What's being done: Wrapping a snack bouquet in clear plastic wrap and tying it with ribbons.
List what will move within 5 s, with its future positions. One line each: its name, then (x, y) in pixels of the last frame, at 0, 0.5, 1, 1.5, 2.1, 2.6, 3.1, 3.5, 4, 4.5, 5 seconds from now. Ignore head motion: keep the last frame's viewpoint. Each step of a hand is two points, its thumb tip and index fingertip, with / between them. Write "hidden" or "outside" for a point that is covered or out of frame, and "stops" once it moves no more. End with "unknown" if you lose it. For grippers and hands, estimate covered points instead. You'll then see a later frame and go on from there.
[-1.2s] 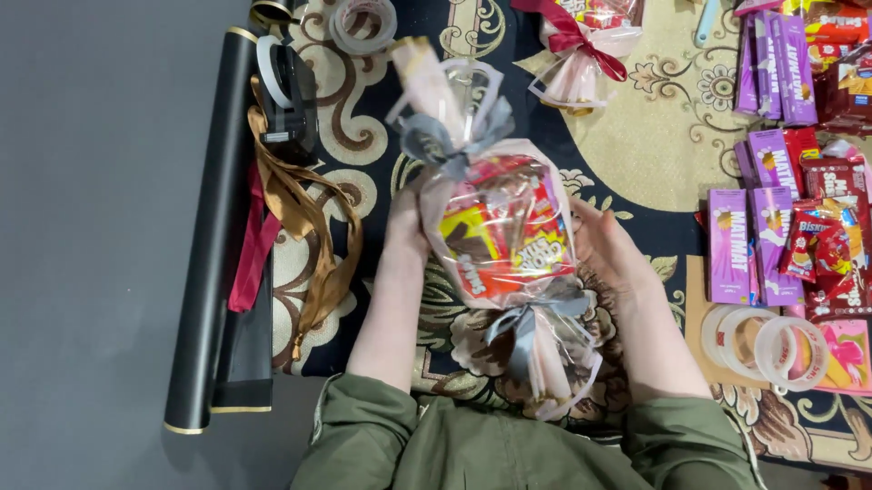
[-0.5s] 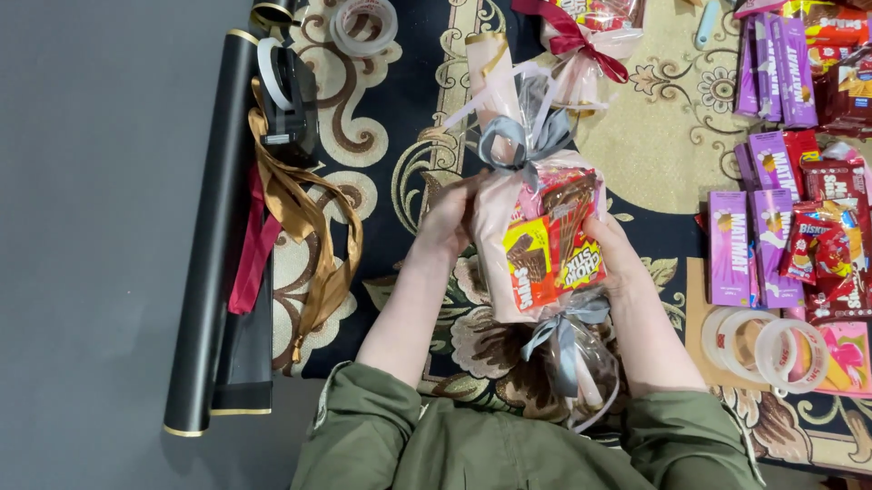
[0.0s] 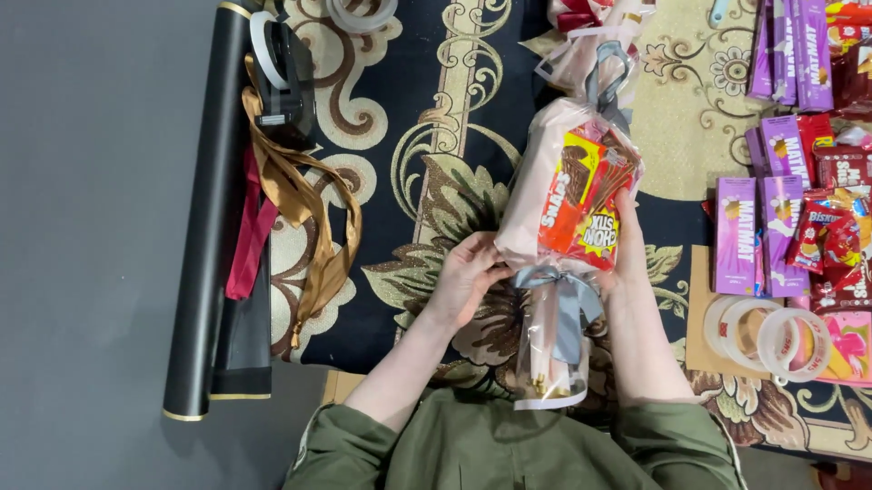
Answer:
wrapped snack bouquet with grey ribbons: (572, 195) (565, 193) (539, 198) (496, 240) (497, 230) (494, 237) (511, 245) (513, 246) (508, 245) stops
left hand: (502, 246)/(504, 239) (490, 235)/(496, 238) (454, 195)/(471, 173) (436, 219)/(457, 204) (433, 215)/(453, 207) (454, 190)/(467, 197) (345, 166)/(359, 171) (461, 200)/(464, 195) (468, 203)/(469, 200) (462, 176)/(463, 176) (448, 268)/(430, 248)
right hand: (631, 188)/(596, 195) (615, 199)/(577, 203) (601, 212)/(573, 208) (591, 213)/(585, 224) (602, 205)/(577, 199) (565, 228)/(566, 208) (577, 268)/(589, 283) (555, 213)/(551, 189) (549, 208)/(553, 197) (552, 215)/(553, 202) (565, 204)/(556, 208)

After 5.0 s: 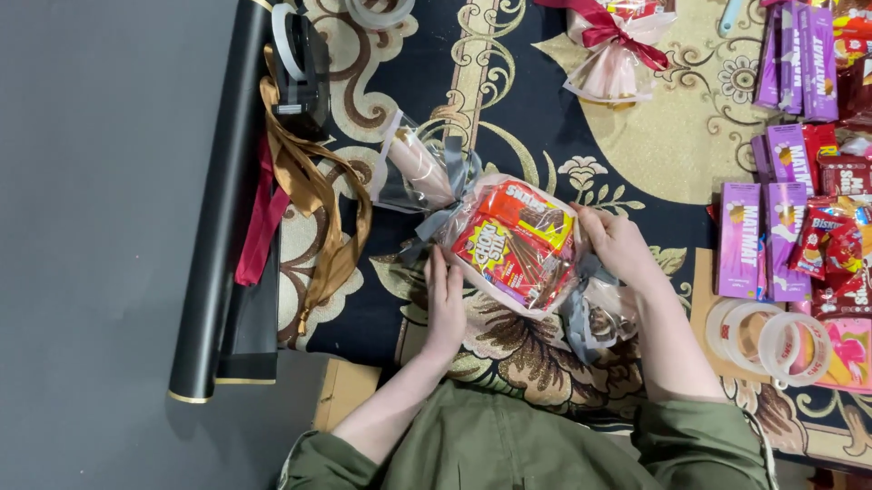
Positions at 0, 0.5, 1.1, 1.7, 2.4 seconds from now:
wrapped snack bouquet with grey ribbons: (515, 245) (516, 241) (557, 236) (656, 234) (671, 238)
left hand: (460, 267)/(442, 246) (471, 235)/(446, 217) (408, 217)/(388, 189) (424, 220)/(406, 185) (370, 220)/(360, 203)
right hand: (580, 209)/(571, 213) (564, 235)/(565, 224) (607, 250)/(616, 243) (712, 258)/(714, 256) (732, 274)/(735, 265)

